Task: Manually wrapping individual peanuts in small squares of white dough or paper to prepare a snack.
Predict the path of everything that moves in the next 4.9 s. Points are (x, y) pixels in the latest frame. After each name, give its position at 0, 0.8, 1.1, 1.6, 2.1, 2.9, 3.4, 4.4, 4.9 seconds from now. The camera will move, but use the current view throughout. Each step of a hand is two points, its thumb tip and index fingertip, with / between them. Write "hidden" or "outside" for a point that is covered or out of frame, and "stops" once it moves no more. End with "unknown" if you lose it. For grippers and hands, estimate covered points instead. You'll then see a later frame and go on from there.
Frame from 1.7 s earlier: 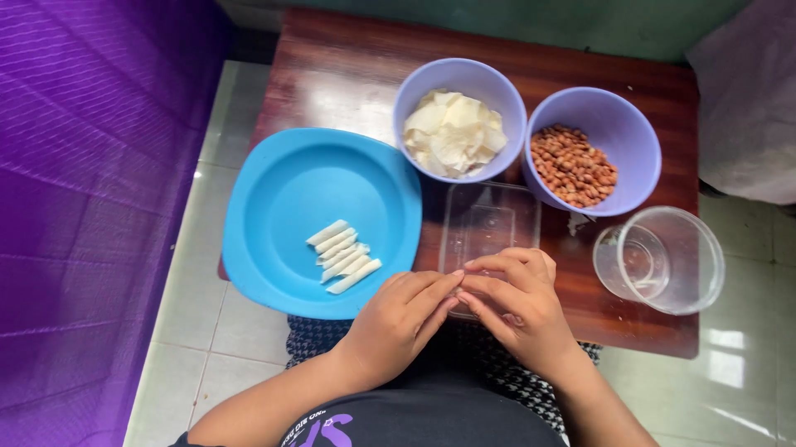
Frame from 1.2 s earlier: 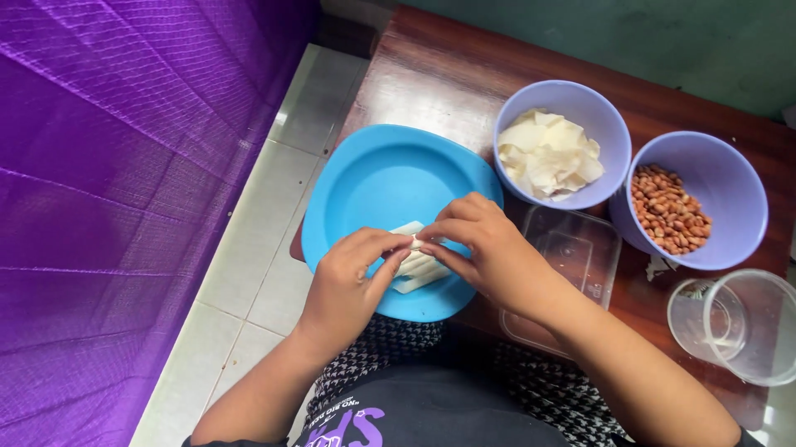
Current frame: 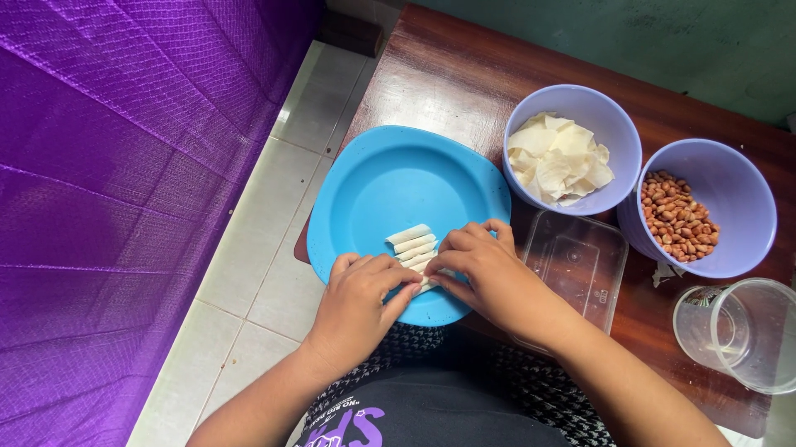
small white dough wrapper square: hidden hidden (572, 144) (591, 155) (625, 193) (607, 301) (590, 295) stops
left hand: (415, 286)/(417, 281) (498, 214)/(495, 206) (542, 124)/(559, 119) (560, 159)/(561, 138) (658, 174)/(654, 158) (585, 323)/(607, 292) (573, 314)/(584, 288) (652, 178)/(661, 175) (711, 190)/(711, 188)
right hand: (435, 282)/(434, 279) (624, 197)/(617, 182) (576, 151)/(591, 140) (624, 134)/(617, 140) (660, 182)/(651, 193) (610, 308)/(620, 275) (577, 326)/(594, 312) (662, 215)/(665, 209) (693, 212)/(697, 215)

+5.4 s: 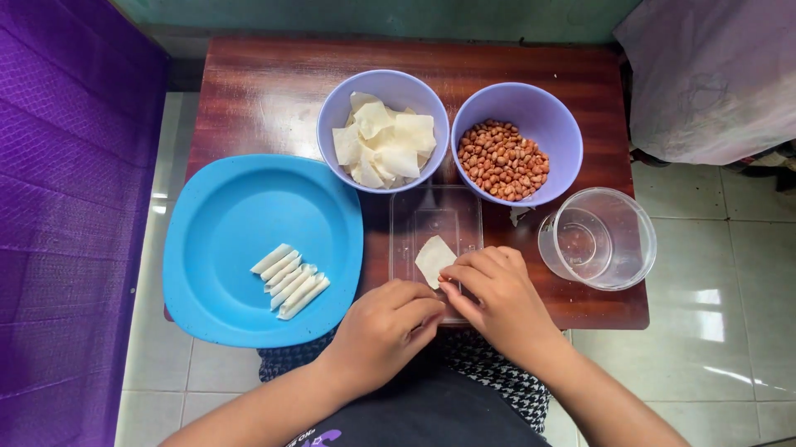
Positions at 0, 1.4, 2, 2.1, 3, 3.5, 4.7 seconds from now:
left hand: (437, 312)/(440, 308) (433, 287)/(430, 286) (433, 285)/(428, 285) (432, 284)/(429, 284) (429, 288)/(434, 268) (431, 288)/(433, 260) (431, 280)/(433, 279)

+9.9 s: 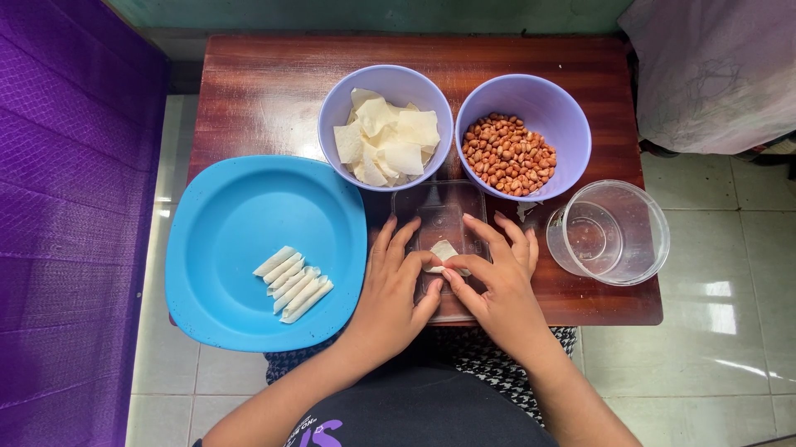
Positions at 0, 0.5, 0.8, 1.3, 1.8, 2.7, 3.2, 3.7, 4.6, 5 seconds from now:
right hand: (446, 273)/(449, 268) (446, 271)/(449, 267) (445, 271)/(448, 268) (443, 267)/(447, 260) (447, 278)/(450, 267) (448, 273)/(452, 265) (448, 273)/(451, 266) (453, 274)/(454, 266) (580, 256)/(584, 239) (480, 279)/(466, 255)

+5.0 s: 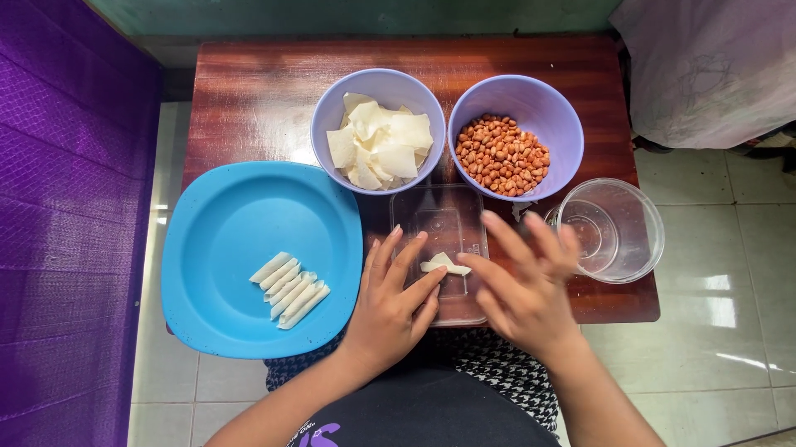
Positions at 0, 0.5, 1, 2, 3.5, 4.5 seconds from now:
right hand: (475, 281)/(462, 257) (463, 278)/(440, 263) (467, 277)/(445, 266) (451, 279)/(450, 266) (443, 281)/(444, 272) (447, 279)/(445, 272)

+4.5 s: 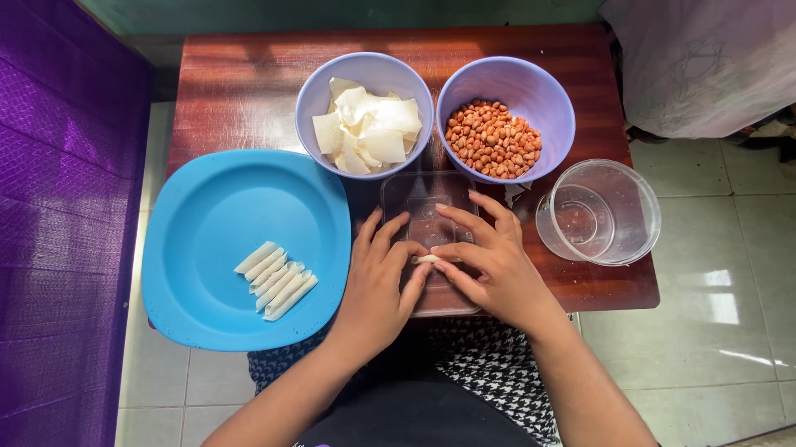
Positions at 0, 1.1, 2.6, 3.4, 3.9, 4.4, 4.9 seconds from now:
small white dough wrapper square: (428, 258) (426, 267) (420, 271) (422, 271) (423, 268) (424, 266) (417, 285)
left hand: (427, 268)/(421, 256) (429, 273)/(425, 265) (428, 275)/(428, 269) (426, 273)/(426, 267) (426, 272)/(423, 266) (425, 274)/(426, 257) (409, 296)/(415, 268)
right hand: (436, 264)/(434, 257) (434, 270)/(432, 262) (438, 274)/(431, 270) (436, 274)/(428, 270) (433, 271)/(427, 264) (435, 269)/(432, 263) (420, 295)/(418, 279)

